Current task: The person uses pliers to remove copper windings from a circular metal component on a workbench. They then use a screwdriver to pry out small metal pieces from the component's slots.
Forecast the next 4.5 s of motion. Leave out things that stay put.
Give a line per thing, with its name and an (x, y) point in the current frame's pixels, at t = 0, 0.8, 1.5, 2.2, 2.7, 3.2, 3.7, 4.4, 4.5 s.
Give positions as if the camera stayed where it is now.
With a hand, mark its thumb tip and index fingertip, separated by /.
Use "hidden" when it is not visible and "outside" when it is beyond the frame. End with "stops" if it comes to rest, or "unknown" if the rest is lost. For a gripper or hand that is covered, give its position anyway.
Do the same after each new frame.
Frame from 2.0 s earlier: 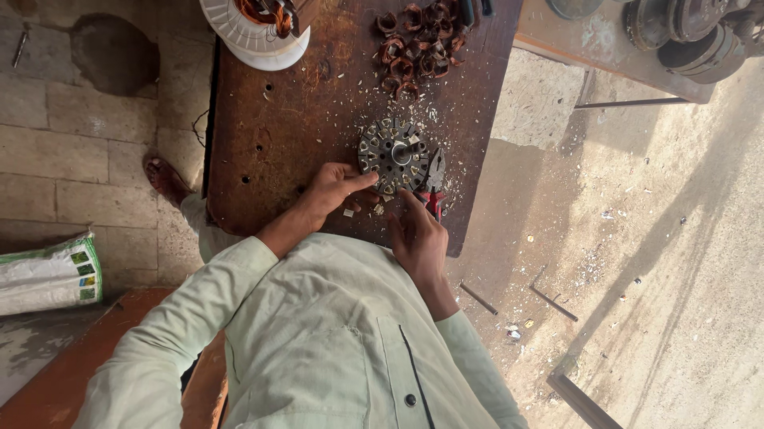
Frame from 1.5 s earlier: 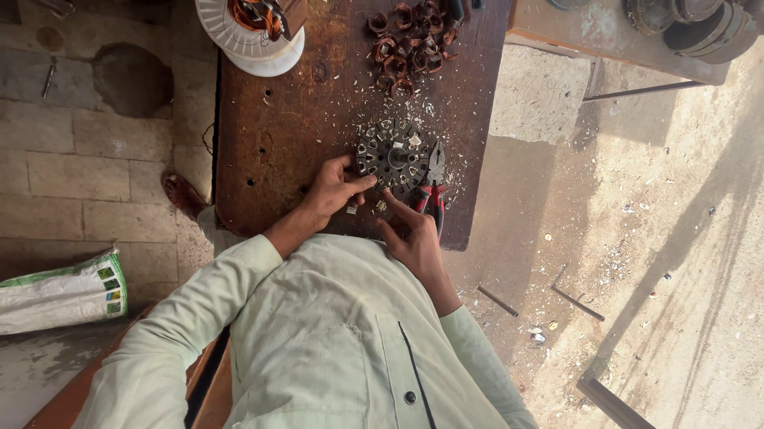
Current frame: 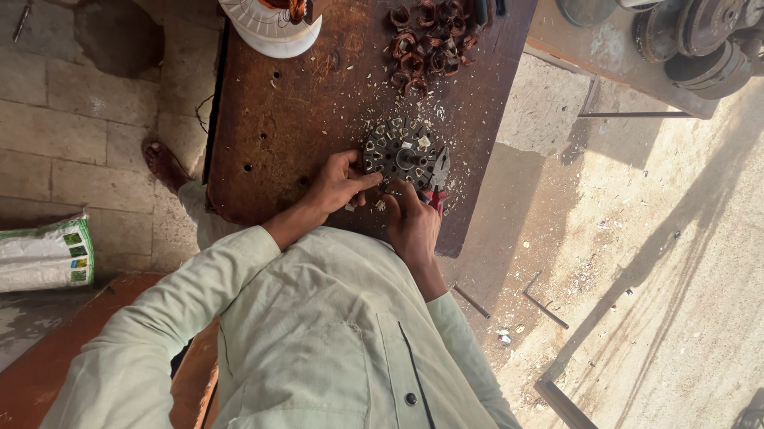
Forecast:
right hand: (387, 196)/(393, 184) (387, 189)/(392, 191) (392, 193)/(398, 193) (388, 191)/(396, 197) (402, 192)/(402, 182) (390, 197)/(389, 195) (393, 193)/(394, 194) (397, 198)/(395, 186) (393, 201)/(392, 188)

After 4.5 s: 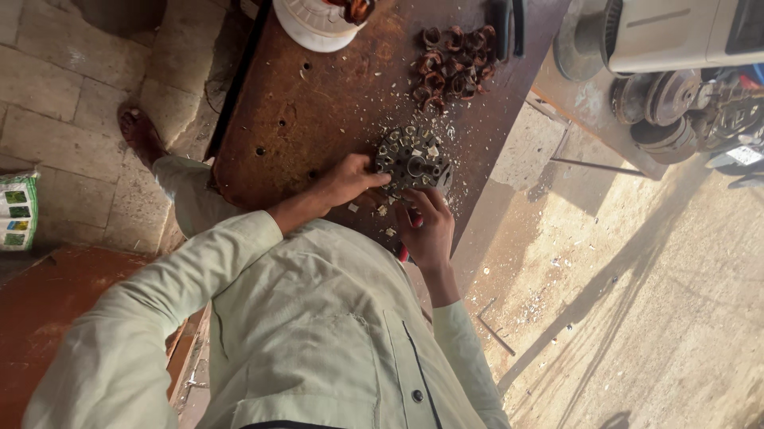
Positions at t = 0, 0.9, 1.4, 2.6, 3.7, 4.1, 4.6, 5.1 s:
green-handled screwdriver: hidden hidden hidden hidden hidden hidden (123, 106) (187, 72)
wooden tool drawer: hidden hidden hidden (247, 63) (243, 80) stops
left hand: (392, 176)/(393, 178) (270, 134)/(258, 97) (248, 124)/(249, 100) (245, 84)/(242, 63) (229, 48)/(223, 37) (242, 63)/(237, 59) (116, 89)/(130, 102) (176, 60)/(181, 91)
right hand: (400, 205)/(403, 193) (269, 161)/(270, 156) (272, 153)/(274, 149) (257, 153)/(257, 149) (246, 157)/(248, 152) (256, 165)/(256, 161) (252, 174)/(254, 168) (273, 195)/(280, 192)

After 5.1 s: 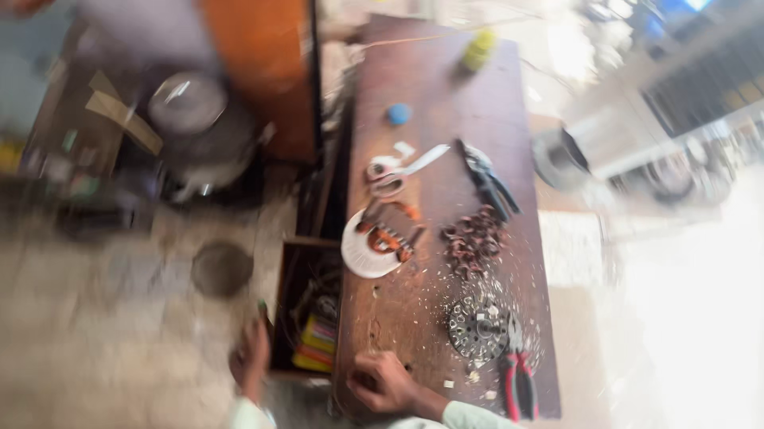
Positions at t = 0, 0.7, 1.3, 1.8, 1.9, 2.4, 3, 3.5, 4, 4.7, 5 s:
round slotted metal stator with shaft: (480, 328) (480, 328) (480, 328) (480, 328) (446, 287) (446, 283) (444, 289) stops
green-handled screwdriver: (263, 313) (388, 326) (411, 356) (490, 333) (491, 336) (478, 330) (502, 333) (489, 334) stops
left hand: (255, 308)/(260, 329) (381, 348)/(378, 337) (399, 371)/(390, 356) (451, 306)/(446, 268) (457, 307)/(456, 267) (458, 301)/(457, 275) (436, 319)/(431, 293) (360, 413)/(345, 401) (356, 415)/(337, 426) outside (353, 428)/(333, 415)
right hand: (352, 383)/(357, 379) (388, 349)/(377, 329) (413, 365)/(410, 357) (498, 341)/(502, 332) (498, 341)/(501, 333) (490, 336)/(487, 328) (525, 340)/(520, 334) (515, 337)/(510, 333) stops

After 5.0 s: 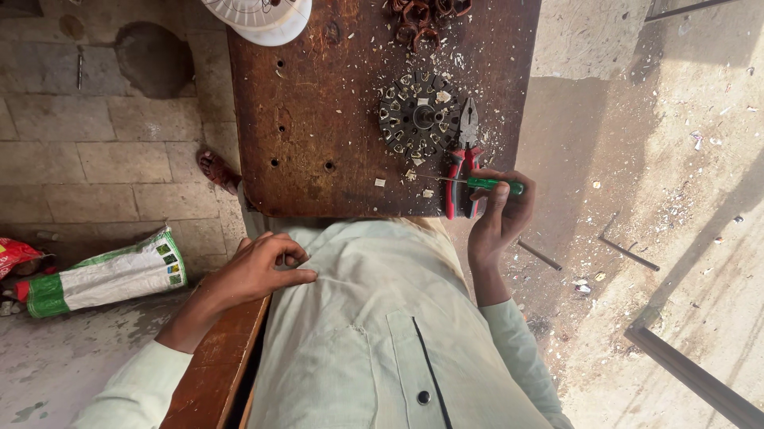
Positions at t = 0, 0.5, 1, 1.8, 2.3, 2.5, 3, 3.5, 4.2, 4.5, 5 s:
round slotted metal stator with shaft: (419, 116) (419, 116) (419, 116) (419, 116) (430, 129) stops
green-handled screwdriver: (470, 182) (478, 177) (480, 177) (460, 184) (470, 186) (458, 184) (442, 218) (459, 210) (468, 216) (459, 215) (474, 200)
left hand: (312, 279)/(298, 263) (299, 271)/(299, 264) (313, 186)/(297, 174) (379, 164)/(371, 124) (449, 152)/(454, 112) (454, 149)/(452, 108) (446, 142)/(451, 101) (452, 139)/(449, 101) stops
right hand: (504, 184)/(501, 175) (511, 178)/(507, 171) (513, 179)/(510, 169) (483, 193)/(483, 180) (466, 183)/(491, 177) (448, 183)/(480, 172) (440, 209)/(436, 202) (447, 196)/(446, 199) (449, 200)/(455, 206) (446, 202)/(448, 206) (457, 190)/(463, 195)

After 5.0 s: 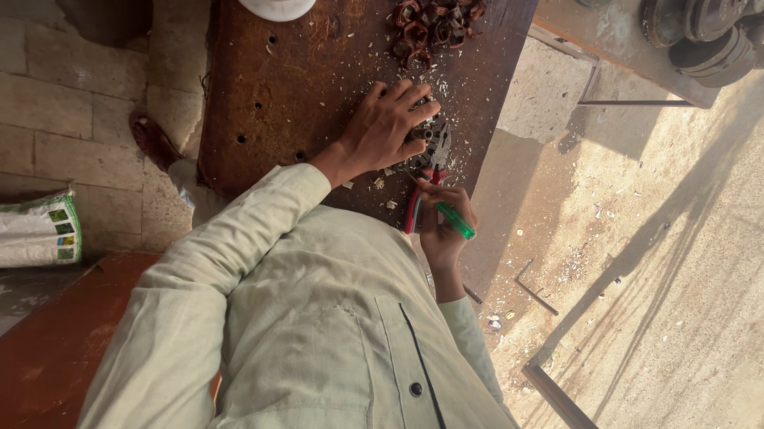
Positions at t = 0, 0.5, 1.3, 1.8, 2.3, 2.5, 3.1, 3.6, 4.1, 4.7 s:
round slotted metal stator with shaft: (412, 131) (411, 134) (410, 135) (409, 134) (408, 134) (408, 133) (406, 132) (401, 130) (394, 129) (391, 130)
green-handled screwdriver: (439, 205) (444, 203) (446, 204) (446, 203) (447, 201) (447, 201) (446, 201) (438, 200) (438, 200) (431, 224)
left hand: (430, 147)/(431, 104) (427, 146)/(433, 105) (426, 147)/(433, 105) (426, 147)/(434, 105) (423, 147)/(432, 106) (421, 148)/(433, 106) (423, 146)/(431, 104) (420, 144)/(430, 103) (415, 140)/(426, 104) (415, 134)/(427, 103)
right hand: (425, 192)/(431, 198) (427, 193)/(436, 195) (430, 191)/(439, 194) (432, 190)/(440, 193) (433, 189)/(441, 191) (433, 188)/(442, 189) (432, 188)/(441, 190) (421, 185)/(432, 192) (421, 188)/(432, 195) (415, 205)/(418, 215)

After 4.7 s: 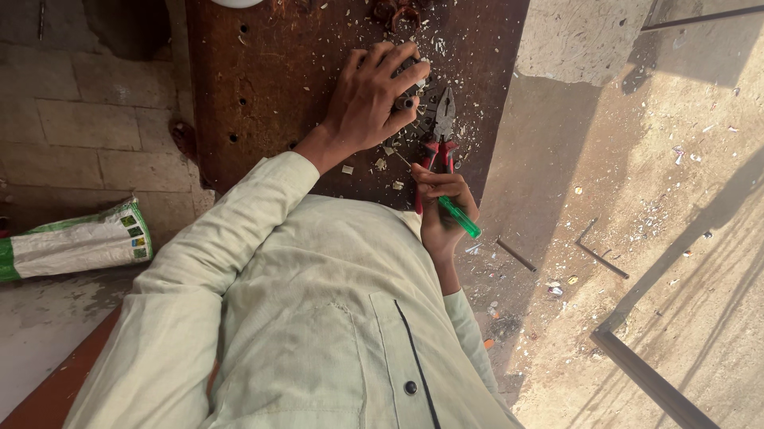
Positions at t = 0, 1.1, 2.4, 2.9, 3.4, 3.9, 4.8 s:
green-handled screwdriver: (443, 200) (458, 126) (459, 111) (443, 188) (459, 161) (465, 160) (434, 168)
left hand: (415, 102)/(422, 64) (415, 99)/(424, 61) (417, 95)/(420, 62) (417, 95)/(419, 61) (417, 91)/(420, 58) (418, 86)/(423, 52) (425, 87)/(420, 55)
right hand: (423, 182)/(428, 193) (433, 130)/(448, 127) (418, 112)/(429, 109) (423, 161)/(429, 169) (432, 148)/(441, 151) (440, 141)/(448, 146) (419, 150)/(429, 155)

